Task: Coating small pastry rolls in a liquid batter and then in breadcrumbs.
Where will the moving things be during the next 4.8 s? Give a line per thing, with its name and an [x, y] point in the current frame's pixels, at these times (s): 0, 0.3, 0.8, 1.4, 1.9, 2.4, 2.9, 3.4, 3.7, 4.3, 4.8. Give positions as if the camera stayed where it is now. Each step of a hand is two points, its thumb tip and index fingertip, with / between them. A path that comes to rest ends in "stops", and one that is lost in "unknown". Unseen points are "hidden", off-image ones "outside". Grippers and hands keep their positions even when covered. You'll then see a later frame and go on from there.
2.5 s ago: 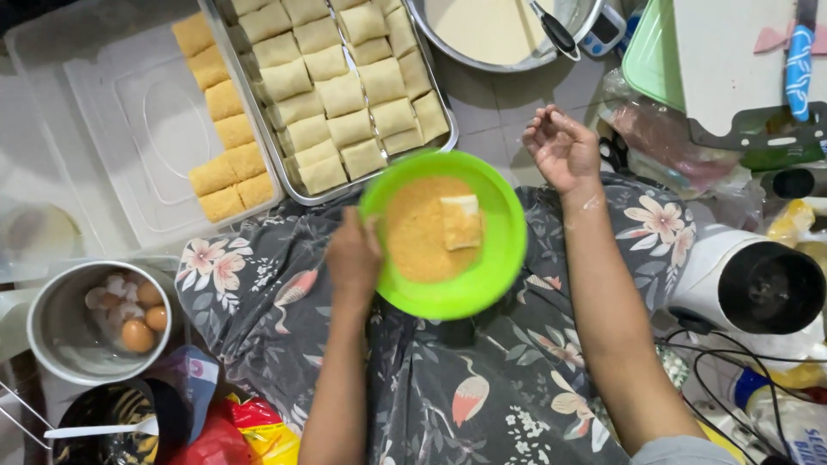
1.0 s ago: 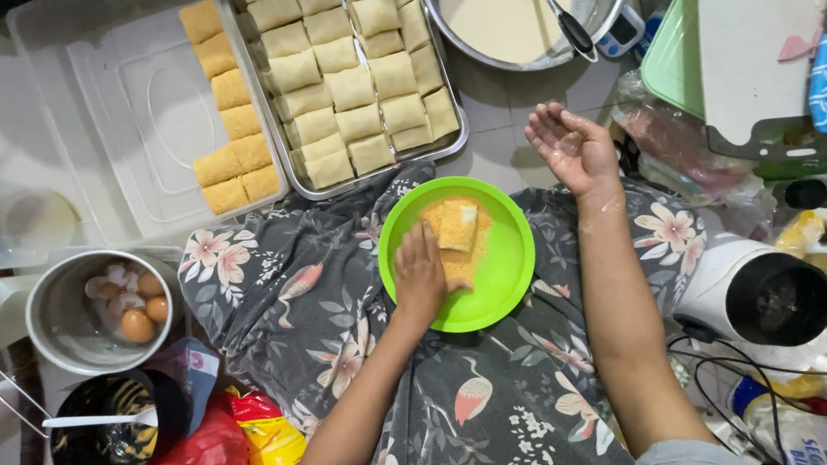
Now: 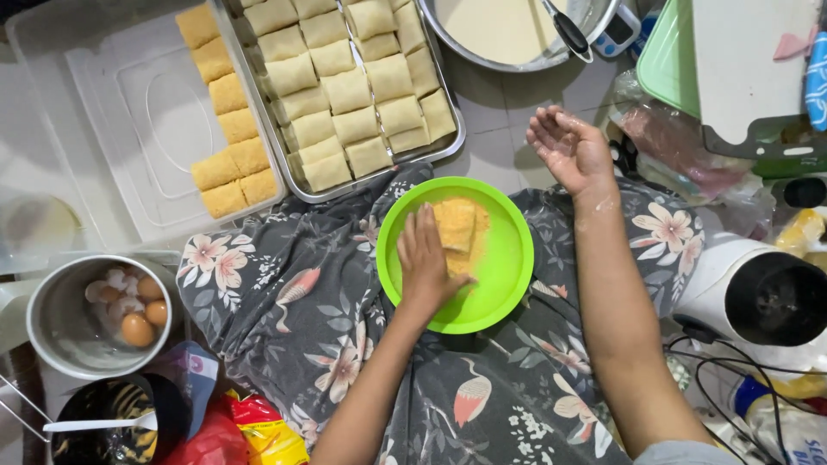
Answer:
left hand: [472, 276]/[427, 205] [455, 272]/[419, 227] [465, 245]/[455, 215] [475, 233]/[447, 217] [467, 258]/[442, 228] [471, 201]/[468, 214] [491, 228]/[481, 217] [464, 244]/[443, 220] [468, 263]/[453, 237] [480, 232]/[464, 214] [458, 264]/[447, 215]

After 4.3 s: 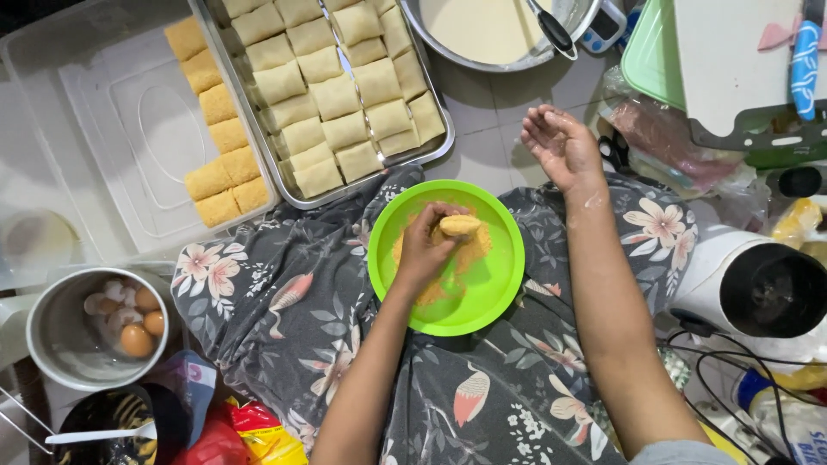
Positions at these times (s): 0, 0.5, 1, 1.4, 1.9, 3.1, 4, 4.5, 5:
small pastry roll: [459, 225] [446, 241] [433, 245] [439, 241] [436, 255] [454, 251] [448, 251] [452, 244] [458, 236]
left hand: [472, 237]/[455, 219] [452, 270]/[439, 221] [428, 280]/[408, 259] [435, 256]/[433, 238] [438, 276]/[436, 242] [469, 287]/[471, 236] [444, 244]/[422, 212] [469, 261]/[446, 237] [466, 250]/[454, 211]

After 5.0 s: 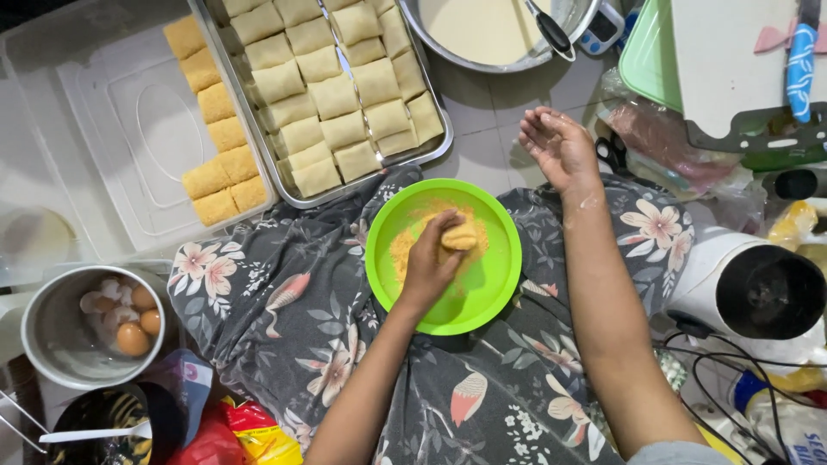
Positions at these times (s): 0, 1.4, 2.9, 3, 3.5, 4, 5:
small pastry roll: [459, 238] [450, 268] [443, 246] [439, 237] [455, 249] [461, 248] [462, 243]
left hand: [466, 252]/[455, 213] [452, 284]/[449, 256] [450, 263]/[438, 229] [448, 251]/[430, 219] [445, 248]/[429, 224] [481, 266]/[463, 240] [470, 258]/[446, 231]

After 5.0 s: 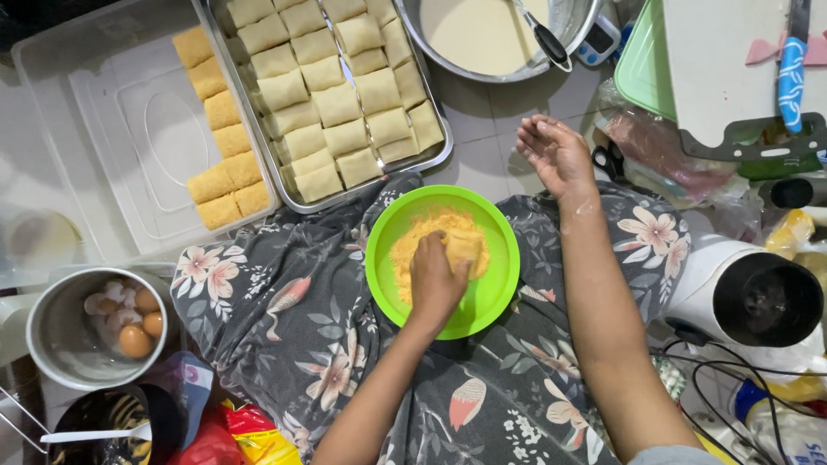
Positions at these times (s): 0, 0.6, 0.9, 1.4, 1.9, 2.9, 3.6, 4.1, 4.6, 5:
small pastry roll: [461, 248] [472, 250] [443, 247] [427, 236] [387, 227] [208, 154] [192, 152] [183, 149] stops
left hand: [469, 263]/[446, 236] [482, 267]/[464, 236] [455, 258]/[447, 239] [450, 252]/[436, 225] [418, 231]/[402, 214] [226, 151]/[214, 155] [227, 152]/[203, 143] [361, 153]/[352, 137] [355, 139]/[345, 125] [326, 130]/[321, 117]
right hand: [541, 124]/[538, 119] [542, 122]/[539, 115] [545, 97]/[538, 84] [554, 87]/[541, 75] [561, 127]/[553, 119] [542, 146]/[533, 138] [539, 145]/[530, 136] [520, 127]/[506, 119] [415, 95]/[415, 81] [391, 131]/[375, 110]

